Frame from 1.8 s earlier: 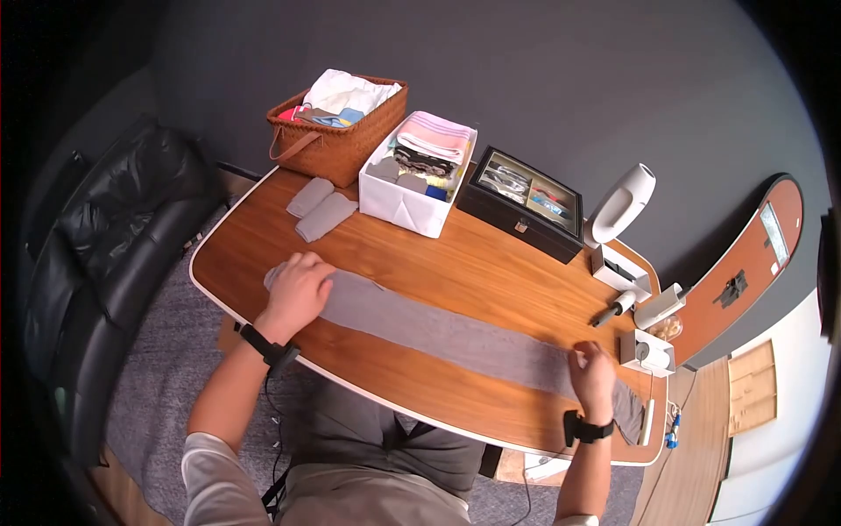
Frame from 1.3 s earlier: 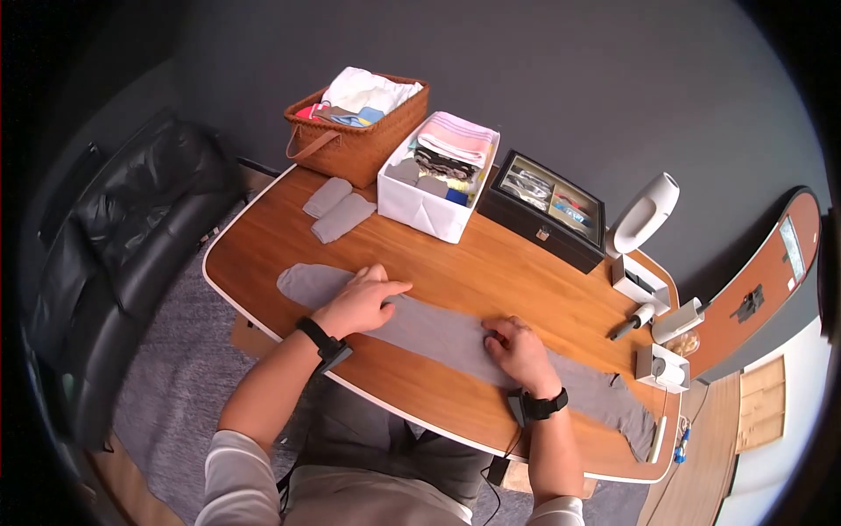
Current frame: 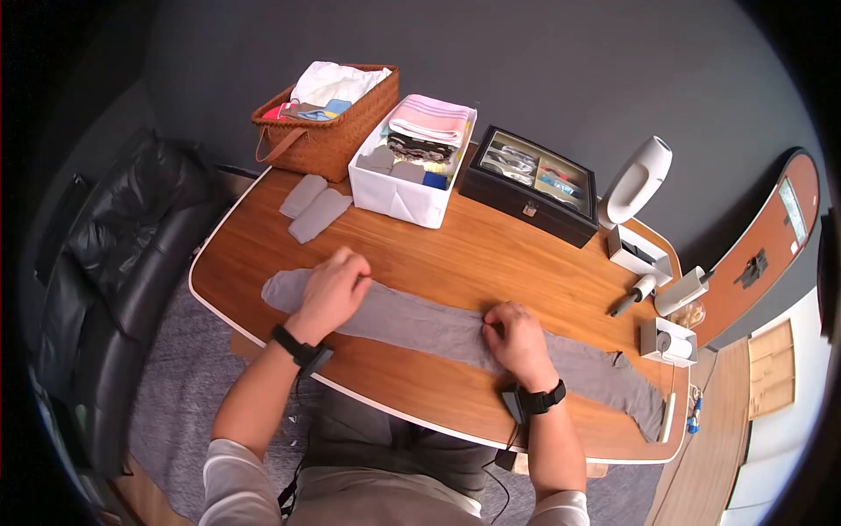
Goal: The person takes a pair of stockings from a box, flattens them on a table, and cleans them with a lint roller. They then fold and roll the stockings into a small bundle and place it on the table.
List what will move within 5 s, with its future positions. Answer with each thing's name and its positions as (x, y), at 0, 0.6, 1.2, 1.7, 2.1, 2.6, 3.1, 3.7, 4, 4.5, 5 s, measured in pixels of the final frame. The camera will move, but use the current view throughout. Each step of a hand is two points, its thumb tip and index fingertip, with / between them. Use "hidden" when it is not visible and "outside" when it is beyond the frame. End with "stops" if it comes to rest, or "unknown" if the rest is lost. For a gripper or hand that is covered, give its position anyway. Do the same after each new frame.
left hand: (367, 279)/(362, 273) (280, 276)/(275, 272) (271, 268)/(269, 261) (329, 291)/(310, 257) (397, 301)/(397, 289) (398, 312)/(416, 283) (417, 293)/(418, 286) (396, 282)/(403, 278) (389, 275)/(393, 272) (352, 254)/(365, 240) (290, 226)/(293, 223)
right hand: (489, 328)/(493, 323) (492, 329)/(496, 326) (497, 326)/(502, 319) (498, 335)/(507, 324) (487, 335)/(491, 319) (485, 339)/(493, 308) (505, 326)/(515, 313) stops

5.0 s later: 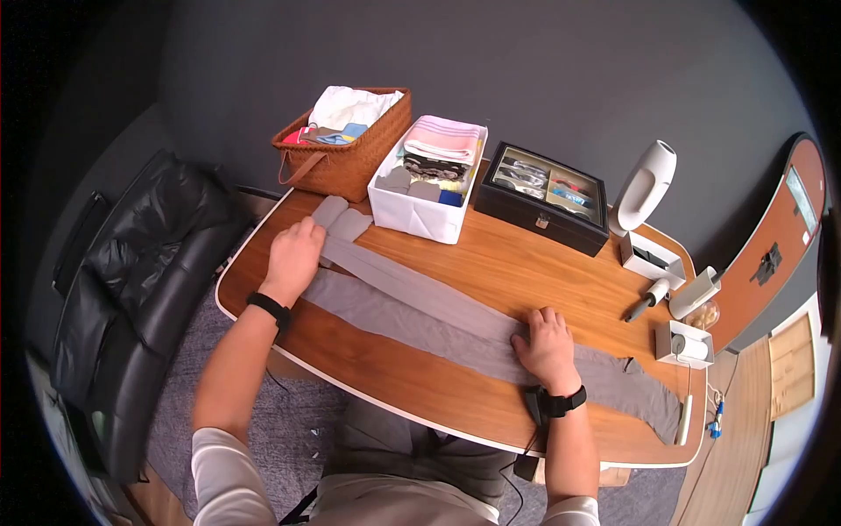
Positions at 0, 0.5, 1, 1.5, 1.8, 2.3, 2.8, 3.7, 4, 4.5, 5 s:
long grey stockings: (486, 345) (487, 342) (480, 341) (472, 357) (452, 355) (470, 359) (469, 349) (457, 342) (461, 343) (494, 354) (472, 324)
left hand: (315, 244)/(317, 241) (295, 260)/(296, 253) (309, 292)/(298, 285) (273, 324)/(280, 315) (277, 305)/(279, 296) (334, 301)/(326, 272) (345, 299)/(330, 272) (288, 286)/(284, 285) (281, 298)/(273, 290) (255, 274)/(250, 278) (293, 249)/(291, 242)
right hand: (519, 339)/(528, 322) (520, 338)/(532, 321) (520, 333)/(522, 327) (518, 335)/(522, 325) (509, 342)/(510, 325) (563, 362)/(573, 339) (594, 383)/(610, 352) (606, 379)/(612, 364) (606, 378)/(610, 365) (622, 377)/(621, 376) (631, 364)/(632, 361)

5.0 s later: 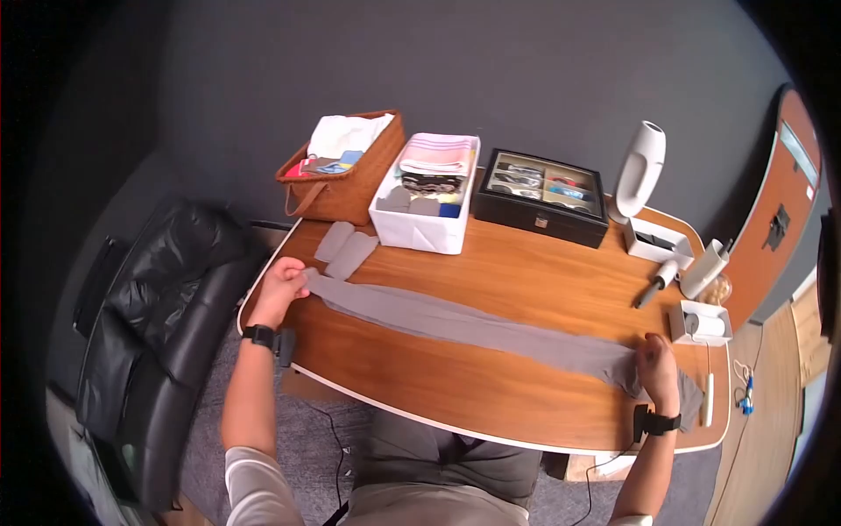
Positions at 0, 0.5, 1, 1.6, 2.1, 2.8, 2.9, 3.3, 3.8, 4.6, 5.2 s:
long grey stockings: (478, 327) (492, 333) (489, 331) (468, 327) (471, 334) (503, 342) (507, 345) (497, 352) (501, 353) (506, 350) (509, 351)
left hand: (305, 276)/(303, 269) (326, 291)/(332, 284) (402, 337)/(412, 321) (426, 359)/(440, 339) (418, 336)/(422, 325) (397, 331)/(384, 297) (387, 328)/(375, 294) (368, 329)/(356, 293) (408, 320)/(412, 301) (537, 378)/(544, 343) (542, 381)/(549, 343)
right hand: (644, 350)/(645, 347) (644, 347)/(644, 347) (537, 331)/(534, 327) (483, 332)/(482, 315) (486, 337)/(488, 326) (481, 347)/(484, 323) (495, 345)/(499, 326) (620, 375)/(634, 357) (606, 357)/(613, 358) (575, 380)/(591, 343) (635, 378)/(653, 357)

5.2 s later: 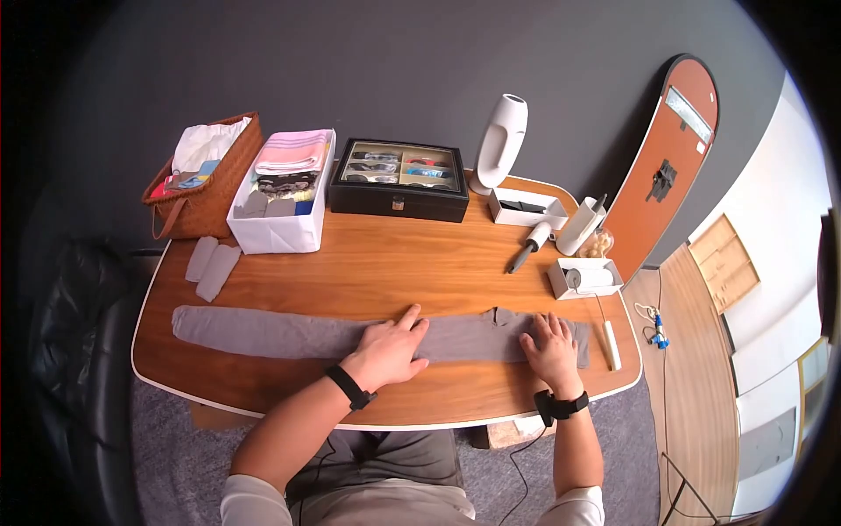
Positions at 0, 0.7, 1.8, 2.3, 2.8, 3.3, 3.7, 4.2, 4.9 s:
long grey stockings: (384, 338) (390, 336) (373, 336) (343, 336) (354, 337) (374, 334) (382, 336) (346, 330) (358, 332)
large white lint roller with wire handle: (589, 279) (589, 279) (545, 235) (301, 291) (231, 321) (236, 319) (234, 320) (292, 327) (295, 328)
left hand: (423, 362)/(421, 322) (412, 352)/(406, 316) (495, 354)/(478, 314) (204, 289)/(219, 288) (209, 290)/(223, 286) (234, 306)/(227, 293) (226, 306)/(228, 298) (228, 312)/(227, 298) (263, 319)/(261, 307)
right hand: (523, 340)/(538, 316) (581, 313)/(595, 296) (568, 298)/(572, 288) (363, 317)/(367, 306) (287, 325)/(287, 316) (301, 334)/(301, 317) (302, 336)/(300, 318) (366, 337)/(363, 317) (383, 336)/(372, 319)

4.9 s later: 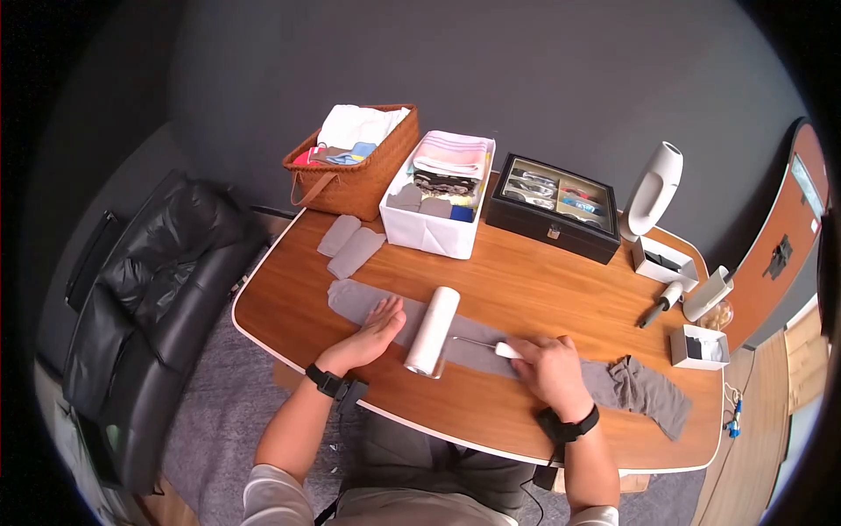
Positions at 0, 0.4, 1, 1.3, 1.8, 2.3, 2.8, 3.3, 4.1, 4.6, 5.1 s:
large white lint roller with wire handle: (432, 331) (450, 334) (472, 340) (460, 336) (463, 339) (461, 326) (474, 342) (473, 344) (512, 340) (494, 347) (508, 343)
left hand: (402, 315)/(397, 300) (386, 325)/(375, 301) (364, 328)/(357, 294) (402, 325)/(402, 307) (435, 335)/(415, 302) (428, 344)/(407, 303) (427, 349)/(415, 307) unknown
right hand: (520, 363)/(514, 344) (533, 363)/(532, 344) (555, 366)/(551, 349) (543, 364)/(545, 351) (543, 366)/(548, 355) (540, 360)/(543, 348) (556, 368)/(552, 348) (560, 362)/(555, 348) (586, 352)/(586, 342) (570, 356)/(570, 346) (585, 348)/(581, 340)

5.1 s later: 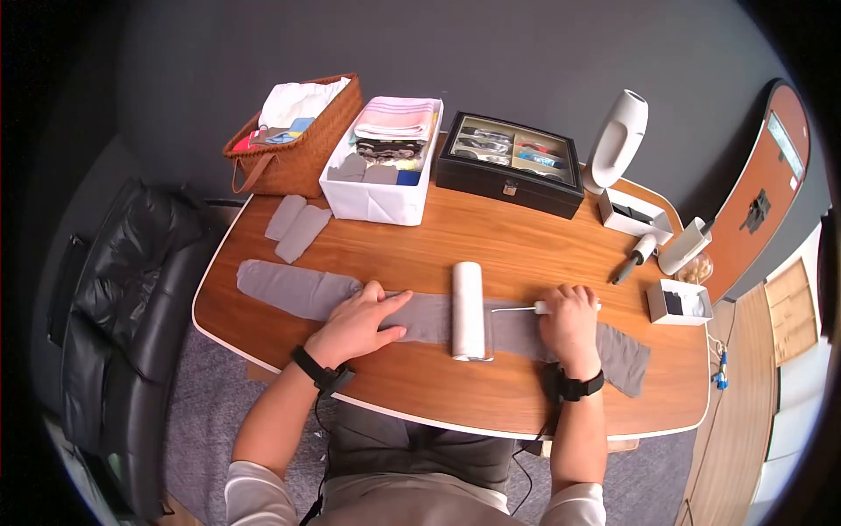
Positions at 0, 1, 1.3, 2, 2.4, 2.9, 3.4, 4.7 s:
long grey stockings: (444, 320) (433, 320) (437, 318) (448, 320) (437, 321) (443, 317) (444, 315) (427, 322)
large white lint roller with wire handle: (468, 310) (454, 310) (469, 310) (479, 304) (511, 245) (513, 246) (534, 235) (529, 328)
left hand: (402, 332)/(407, 296) (391, 332)/(396, 293) (375, 329)/(378, 290) (432, 318)/(434, 310) (468, 324)/(467, 318) (465, 338)/(472, 307) (510, 347)/(520, 302) (422, 326)/(410, 306)
right hand: (553, 310)/(547, 302) (543, 313)/(535, 305) (552, 309)/(547, 300) (561, 304)/(556, 296) (566, 297)/(570, 297) (560, 299)/(569, 303) (568, 297)/(577, 300) (591, 361)/(593, 352)

